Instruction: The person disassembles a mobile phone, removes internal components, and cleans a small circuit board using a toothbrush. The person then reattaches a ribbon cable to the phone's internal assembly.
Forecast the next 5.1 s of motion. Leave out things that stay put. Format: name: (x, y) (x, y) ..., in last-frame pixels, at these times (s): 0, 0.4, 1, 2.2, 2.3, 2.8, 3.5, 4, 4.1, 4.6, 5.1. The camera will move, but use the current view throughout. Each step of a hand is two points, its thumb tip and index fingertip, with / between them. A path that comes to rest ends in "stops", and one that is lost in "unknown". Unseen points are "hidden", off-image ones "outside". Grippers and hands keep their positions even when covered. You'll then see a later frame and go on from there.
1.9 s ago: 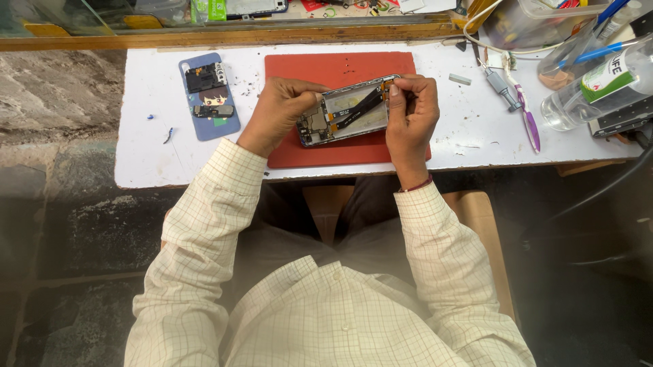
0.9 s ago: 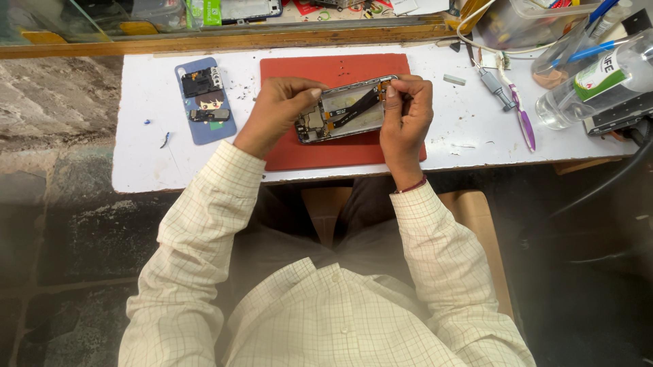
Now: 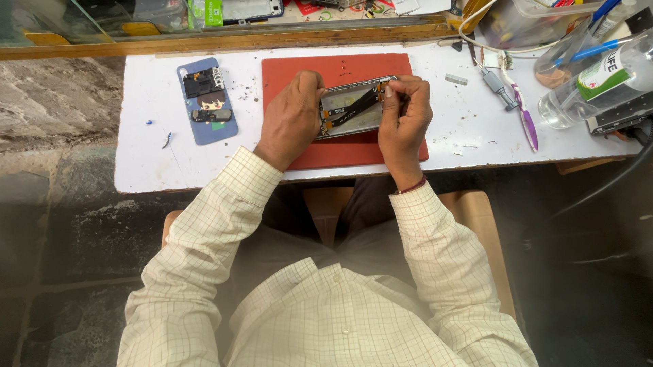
opened phone chassis with black ribbon cable: (347, 110) (341, 109) (340, 110) (338, 106) (339, 106) (338, 107) (335, 109) (334, 113) stops
left hand: (323, 89)/(316, 89) (317, 81)/(311, 84) (308, 70)/(307, 76) (358, 85)/(352, 80) (358, 84)/(350, 82) (358, 85)/(347, 86) (305, 114)/(295, 94) (308, 117)/(299, 104) (311, 121)/(305, 110) (320, 127)/(315, 114) (317, 127)/(314, 117)
right hand: (388, 87)/(391, 89) (381, 88)/(384, 90) (380, 88)/(383, 90) (383, 89)/(387, 86) (383, 89)/(386, 86) (381, 89)/(385, 87) (379, 87)/(384, 88) (380, 87)/(382, 88) (380, 87)/(381, 89) (374, 91)/(373, 88) (328, 112)/(328, 108)

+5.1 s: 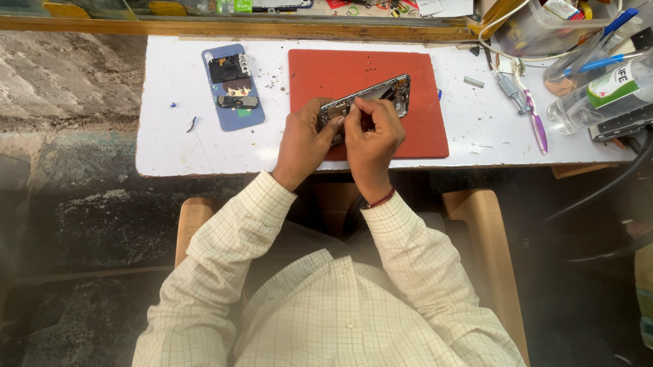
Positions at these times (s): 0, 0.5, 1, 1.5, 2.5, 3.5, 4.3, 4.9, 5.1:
right hand: (356, 105)/(356, 101) (401, 82)/(399, 84) (399, 89)/(399, 90) (383, 90)/(381, 93) (402, 83)/(403, 86) (399, 85)/(398, 88) (399, 91)/(398, 93) (386, 92)/(387, 97) (388, 90)/(386, 95)

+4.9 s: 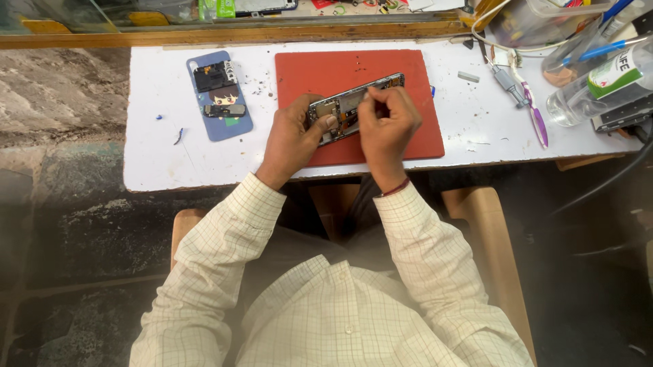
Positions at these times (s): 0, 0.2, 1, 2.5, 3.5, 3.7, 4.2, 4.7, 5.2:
right hand: (373, 92)/(374, 97) (375, 90)/(374, 94) (369, 91)/(369, 96) (370, 91)/(367, 92) (366, 91)/(363, 93) (369, 92)/(367, 91) (356, 93)/(357, 95) (373, 92)/(370, 85) (373, 92)/(372, 88)

